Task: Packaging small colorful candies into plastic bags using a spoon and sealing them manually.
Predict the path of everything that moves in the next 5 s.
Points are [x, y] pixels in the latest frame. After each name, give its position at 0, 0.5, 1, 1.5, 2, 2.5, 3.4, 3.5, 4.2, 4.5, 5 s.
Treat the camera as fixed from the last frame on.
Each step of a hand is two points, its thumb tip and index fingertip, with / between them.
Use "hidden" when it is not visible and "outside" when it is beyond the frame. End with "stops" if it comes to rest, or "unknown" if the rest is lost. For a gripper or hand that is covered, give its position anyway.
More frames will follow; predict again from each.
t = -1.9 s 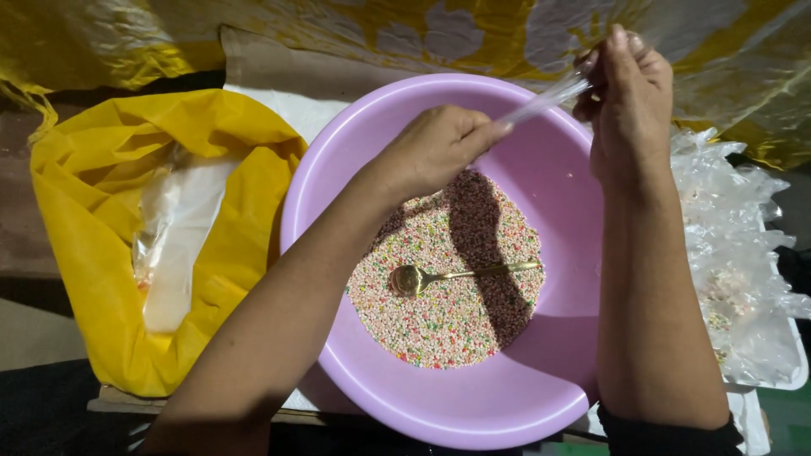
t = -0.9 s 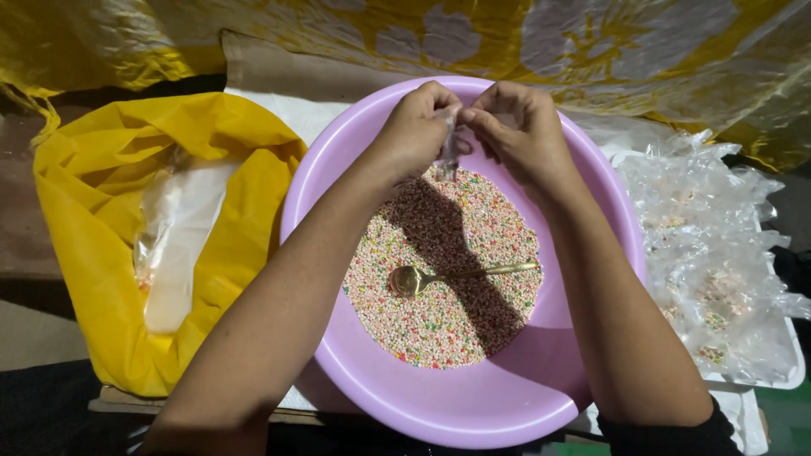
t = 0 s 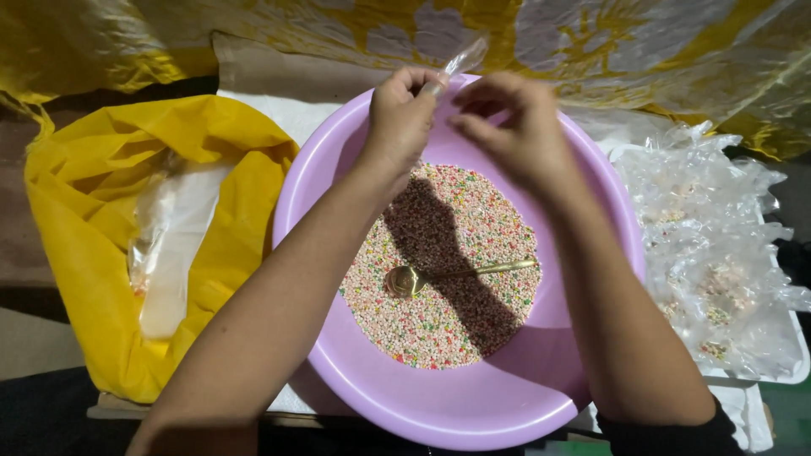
gold metal spoon: [451, 274] [451, 274] [451, 274] [451, 274] [451, 274] [451, 274] [453, 280] [452, 282] [469, 215] [467, 220] [462, 230]
small clear plastic bag: [446, 76] [452, 95] [459, 93] [452, 87] [490, 94] hidden hidden hidden hidden hidden hidden
small clear plastic bag: hidden hidden hidden hidden hidden hidden hidden hidden hidden [176, 244] [229, 136]
left hand: [447, 81]/[445, 87] [458, 94]/[466, 83] [461, 84]/[460, 89] [452, 77]/[465, 107] [474, 107]/[473, 96] [177, 166]/[187, 163] [177, 113]/[176, 112] [207, 91]/[201, 87] [207, 207]/[195, 176] [196, 179]/[194, 178] [251, 81]/[232, 73]
right hand: [456, 110]/[463, 96] [459, 103]/[462, 104] [464, 100]/[470, 104] [472, 87]/[468, 96] [556, 82]/[558, 60] [721, 209]/[721, 195] [510, 278]/[505, 279] [508, 280]/[506, 279] [521, 226]/[511, 222] [520, 229]/[510, 222] [515, 245]/[509, 241]

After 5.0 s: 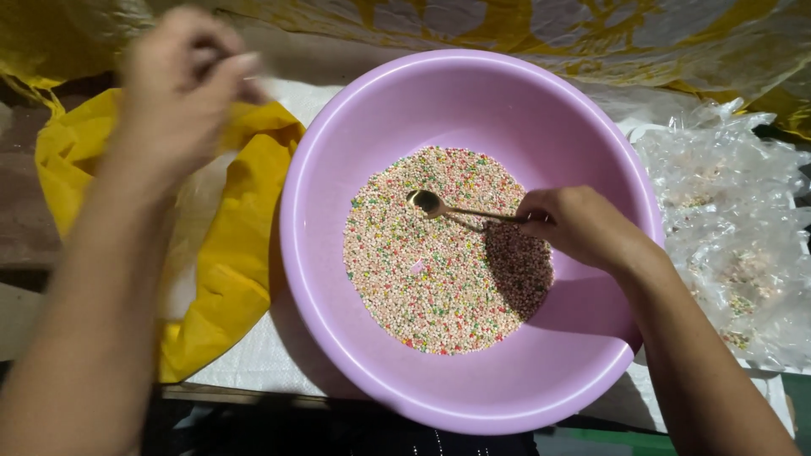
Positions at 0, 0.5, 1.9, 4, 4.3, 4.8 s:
gold metal spoon: [471, 213] hidden [469, 190] [612, 116] [498, 266] [622, 85]
small clear plastic bag: [234, 114] [529, 67] [455, 99] [468, 104] stops
left hand: [256, 57]/[237, 49] [541, 67]/[531, 22] [488, 51]/[478, 47] [484, 42]/[486, 58] stops
right hand: [527, 229]/[520, 224] [533, 97]/[517, 80] [515, 194]/[503, 195] [669, 151]/[647, 143] [535, 252]/[522, 259] [747, 91]/[726, 103]

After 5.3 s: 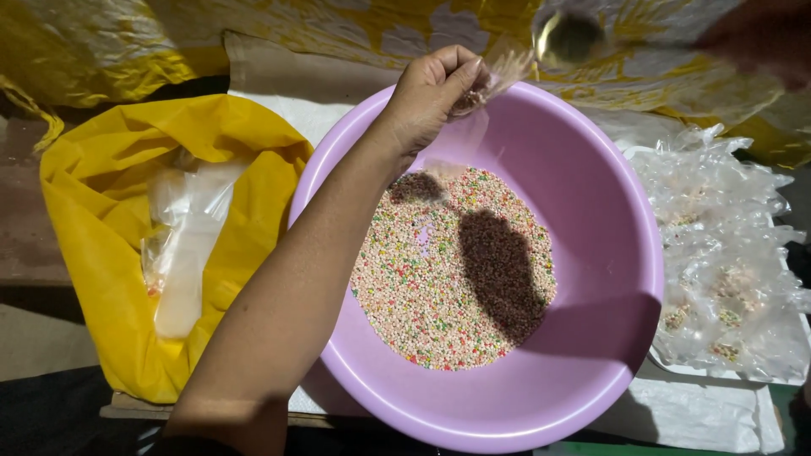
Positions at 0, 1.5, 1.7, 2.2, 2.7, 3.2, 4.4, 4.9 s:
gold metal spoon: [640, 44] [446, 272] stops
small clear plastic bag: [466, 127] [541, 85] [542, 82] [542, 87] [472, 97] [471, 117] [479, 81] [494, 90]
left hand: [479, 65]/[484, 78] [529, 95]/[512, 131] [531, 87]/[516, 126] [531, 81]/[503, 118] [488, 61]/[482, 63] [493, 92]/[487, 106] [488, 65]/[485, 73] [503, 67]/[504, 92]
right hand: [684, 106]/[668, 105] outside outside [593, 26]/[572, 65] [492, 145]/[503, 165] [475, 119]/[483, 118] [481, 106]/[491, 101] [500, 79]/[512, 82]

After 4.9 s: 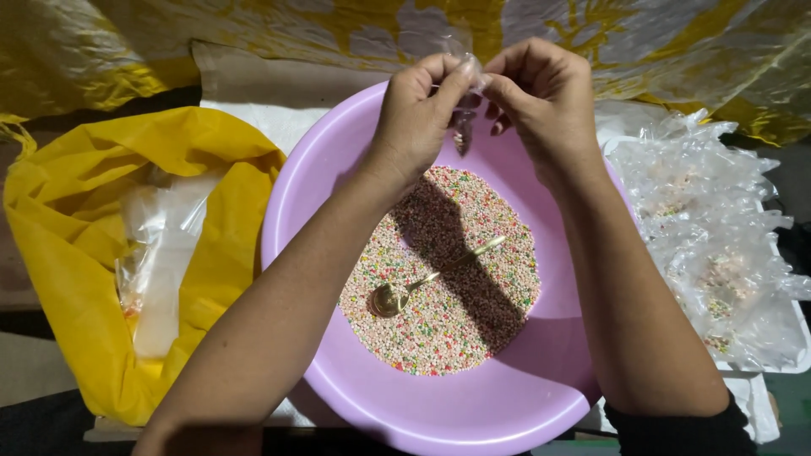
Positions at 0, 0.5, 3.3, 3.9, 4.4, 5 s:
small clear plastic bag: [466, 89] [481, 77] hidden hidden hidden hidden
small clear plastic bag: hidden hidden [209, 105] [440, 138] [454, 148] [412, 164]
left hand: [474, 65]/[476, 91] [473, 118]/[479, 84] [230, 54]/[199, 97] [474, 108]/[451, 119] [479, 71]/[488, 116] [417, 71]/[434, 84]
right hand: [473, 77]/[485, 79] [493, 90]/[491, 83] [735, 231]/[761, 170] [521, 65]/[527, 80] [452, 147]/[445, 146] [405, 275]/[398, 266]

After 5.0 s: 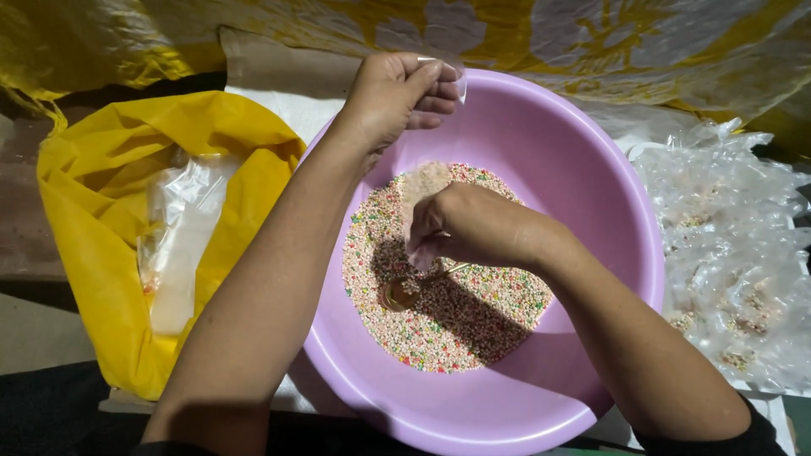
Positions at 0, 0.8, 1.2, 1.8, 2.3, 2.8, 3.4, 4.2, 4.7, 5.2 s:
gold metal spoon: [441, 274] [441, 274] [441, 274] [441, 277] [496, 240] [553, 197] [595, 71] [500, 299] [581, 145] [591, 85]
small clear plastic bag: [431, 158] [446, 150] [437, 163] [435, 160] [434, 162] [446, 163] [482, 170] [499, 150] [491, 164] [494, 160]
left hand: [441, 65]/[458, 79] [477, 139]/[454, 109] [467, 141]/[469, 115] [465, 118]/[460, 113] [448, 126]/[461, 126] [461, 148]/[464, 132] [476, 148]/[480, 129] [478, 138]/[483, 123] [472, 153]/[477, 133] [482, 151]/[479, 138]
right hand: [418, 268]/[411, 259] [473, 182]/[468, 169] [469, 133]/[472, 145] [481, 278]/[477, 270] [528, 230]/[522, 230] [622, 202]/[601, 194] [670, 68]/[656, 56] [517, 296]/[507, 299] [649, 143]/[640, 129] [663, 80]/[651, 74]

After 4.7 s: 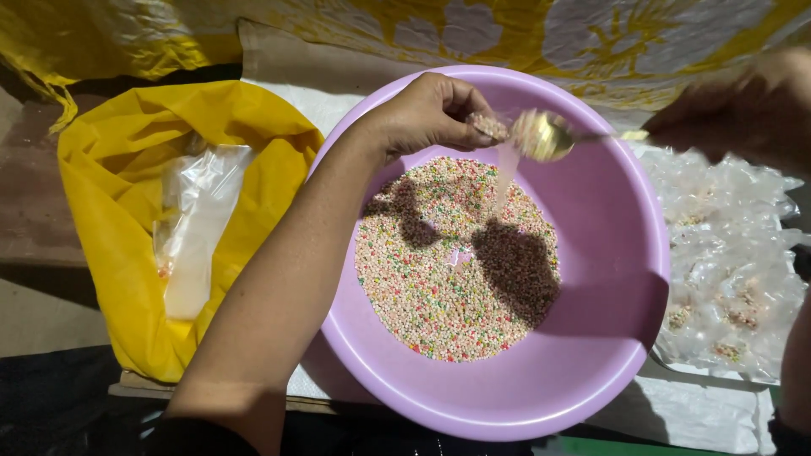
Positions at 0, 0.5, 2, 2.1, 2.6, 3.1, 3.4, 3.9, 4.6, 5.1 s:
gold metal spoon: [596, 137] [606, 81] [476, 269] stops
small clear plastic bag: [507, 155] [510, 151] [505, 146] [500, 138] [512, 116] [529, 69] [571, 72] [562, 122] [529, 129] [503, 140]
left hand: [489, 144]/[495, 125] [499, 142]/[497, 129] [512, 146]/[527, 127] [519, 155]/[517, 121] [539, 85]/[534, 124] [517, 70]/[507, 107] [522, 96]/[509, 113] [544, 158]/[513, 167] [534, 141]/[528, 132] [538, 129]/[529, 117]
right hand: [656, 138]/[647, 126] [670, 80]/[658, 74] [537, 95]/[549, 98] [556, 87]/[562, 77] [611, 15]/[631, 17] outside/[744, 26] [534, 55]/[474, 76] outside/[643, 54] [530, 128]/[537, 105] [522, 127]/[527, 108]

